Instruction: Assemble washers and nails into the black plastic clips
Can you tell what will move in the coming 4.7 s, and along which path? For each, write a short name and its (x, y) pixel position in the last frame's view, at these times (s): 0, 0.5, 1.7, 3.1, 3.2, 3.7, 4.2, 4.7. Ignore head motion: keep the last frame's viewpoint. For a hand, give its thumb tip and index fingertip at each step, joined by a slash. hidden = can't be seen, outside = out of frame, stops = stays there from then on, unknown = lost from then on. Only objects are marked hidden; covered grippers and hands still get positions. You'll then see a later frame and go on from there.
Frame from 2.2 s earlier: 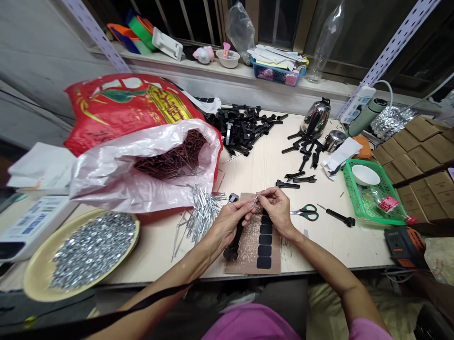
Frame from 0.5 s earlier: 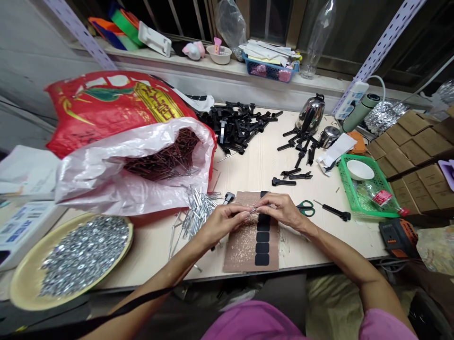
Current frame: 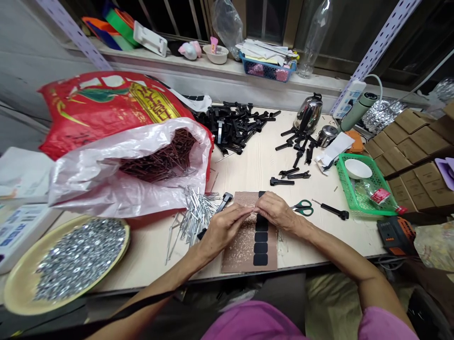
black plastic clip with nail: hidden hidden hidden (282, 335) (258, 305) hidden hidden hidden
left hand: (250, 216)/(257, 212) (252, 214)/(253, 210) (247, 218)/(247, 201) (218, 213)/(217, 209) (211, 215)/(208, 214) (169, 226)/(173, 227) (76, 256)/(89, 251) (76, 245)/(83, 248)
right hand: (252, 210)/(254, 214) (253, 205)/(257, 207) (278, 192)/(277, 196) (253, 306)/(258, 315) (245, 281)/(249, 295) (212, 244)/(209, 246) (196, 212)/(193, 214) (176, 212)/(173, 213)

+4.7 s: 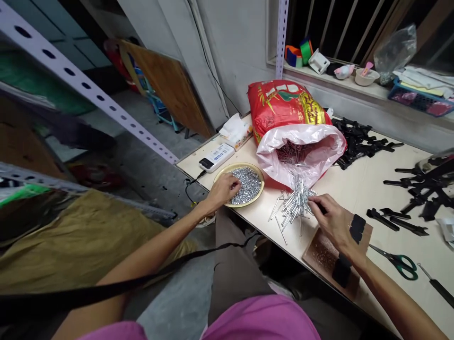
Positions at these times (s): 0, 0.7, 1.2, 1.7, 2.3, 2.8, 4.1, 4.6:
silver nail: hidden (293, 191) (304, 197) (311, 207) (319, 211) (320, 217) stops
small silver washer: hidden (291, 189) (305, 195) (313, 204) (318, 208) (319, 215) hidden hidden
left hand: (240, 184)/(240, 188) (295, 187)/(289, 189) (310, 196)/(302, 193) (318, 205)/(309, 202) (321, 209)/(313, 210) (320, 214)/(310, 222) (326, 212)/(318, 216) unknown
right hand: (309, 201)/(303, 200) (299, 199)/(287, 188) (307, 206)/(299, 197) (314, 210)/(311, 211) (319, 214)/(316, 218) (322, 219)/(317, 223) (326, 221)/(321, 222) (325, 221)/(321, 220)

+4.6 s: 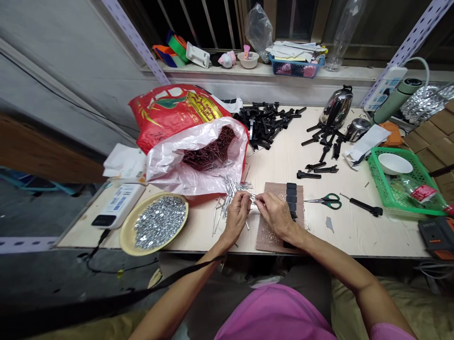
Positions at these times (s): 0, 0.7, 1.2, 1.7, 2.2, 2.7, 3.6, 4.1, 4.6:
silver nail: (253, 197) (255, 197) (255, 197) (257, 200) (257, 198) (259, 200) (265, 198) stops
right hand: (255, 201)/(254, 201) (257, 201)/(257, 202) (258, 201)/(256, 201) (258, 203)/(254, 200) (259, 200)/(258, 203) (260, 200)/(264, 200) (269, 200)/(265, 199) (270, 201)/(266, 201) (267, 200)/(267, 204)

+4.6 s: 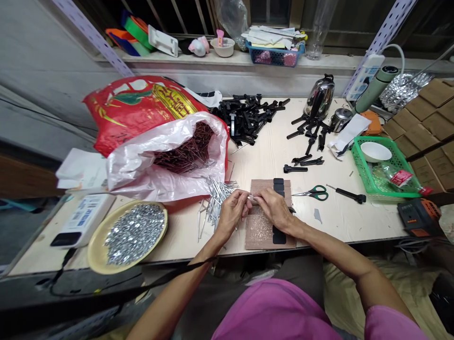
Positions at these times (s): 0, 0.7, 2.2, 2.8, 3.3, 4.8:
black plastic clip: (290, 210) hidden (256, 195) (241, 219) (242, 219) hidden
silver nail: (252, 196) (251, 191) (250, 175) (260, 181) (260, 181) (285, 182)
left hand: (250, 191)/(249, 200) (249, 187)/(251, 190) (252, 179)/(256, 181) (262, 186)/(266, 187) (263, 187)/(265, 193) (265, 207)/(263, 190)
right hand: (253, 197)/(253, 201) (250, 191)/(254, 193) (265, 172)/(254, 166) (261, 177)/(260, 179) (260, 177)/(260, 181) (293, 181)/(293, 185)

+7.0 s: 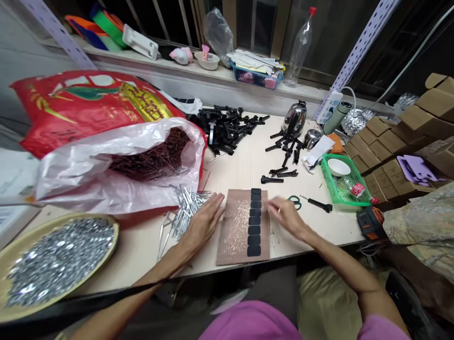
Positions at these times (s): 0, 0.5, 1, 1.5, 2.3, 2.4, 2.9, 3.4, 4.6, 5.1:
black plastic clip: (272, 179) (249, 180) (247, 174) (247, 178) (241, 182) (239, 176) (243, 169) stops
black plastic clip: (287, 174) (287, 174) (255, 172) (254, 179) (246, 179) (243, 174) (247, 176) (251, 178) stops
black plastic clip: (278, 171) (278, 171) (278, 171) (287, 162) (253, 180) (250, 175) (250, 181) (250, 187) stops
black plastic clip with nail: (320, 204) (320, 204) (320, 204) (320, 204) (320, 204) (328, 209) (307, 199) (273, 207) (264, 223) (265, 225)
green-handled scissors: (293, 202) (293, 202) (293, 202) (293, 202) (293, 202) (293, 202) (293, 202) (287, 204) (287, 209) (286, 211)
left hand: (223, 209)/(226, 197) (260, 172)/(260, 179) (262, 168)/(259, 168) (255, 181)/(261, 177) (262, 188)/(257, 188) (252, 185)/(248, 184) (268, 185)/(264, 180) (289, 188)/(284, 190) (285, 199)/(280, 200) (286, 199)/(280, 200)
right hand: (265, 209)/(261, 214) (258, 182)/(256, 185) (260, 173)/(256, 166) (277, 175)/(271, 177) (302, 199)/(296, 197) (309, 201)/(302, 198) (304, 204)/(301, 198) (293, 208)/(286, 208) (280, 221)/(282, 201) (277, 222)/(278, 205)

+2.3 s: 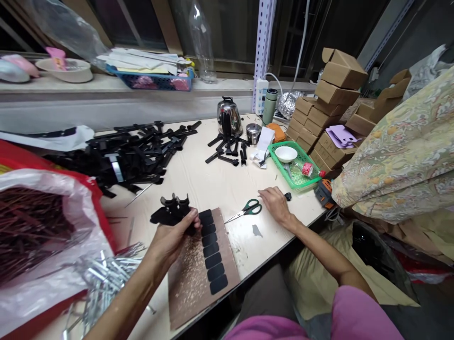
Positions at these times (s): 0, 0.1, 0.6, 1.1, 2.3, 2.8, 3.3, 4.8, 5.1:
black plastic clip: (165, 216) (163, 208) (169, 196) stops
black plastic clip: (172, 209) (171, 202) (180, 201) (188, 201) stops
black plastic clip: (182, 206) (180, 200) (186, 205) (191, 210) stops
black plastic clip with nail: (286, 196) (287, 195) (263, 195) (216, 227) (213, 248) (216, 249) (216, 248) (215, 253) (215, 252)
left hand: (201, 209)/(193, 212) (191, 208)/(182, 212) (210, 201)/(201, 199) (230, 197)/(230, 199) (232, 209)/(231, 210) (234, 209)/(233, 209) (239, 209)/(237, 207) (243, 209)/(243, 210) (244, 208)/(245, 208)
right hand: (258, 197)/(253, 196) (267, 195)/(261, 194) (262, 200)/(257, 196) (253, 209)/(247, 211) (242, 230)/(237, 208) (239, 233)/(235, 214) (244, 232)/(241, 217) (248, 232)/(243, 214) (246, 221)/(240, 218)

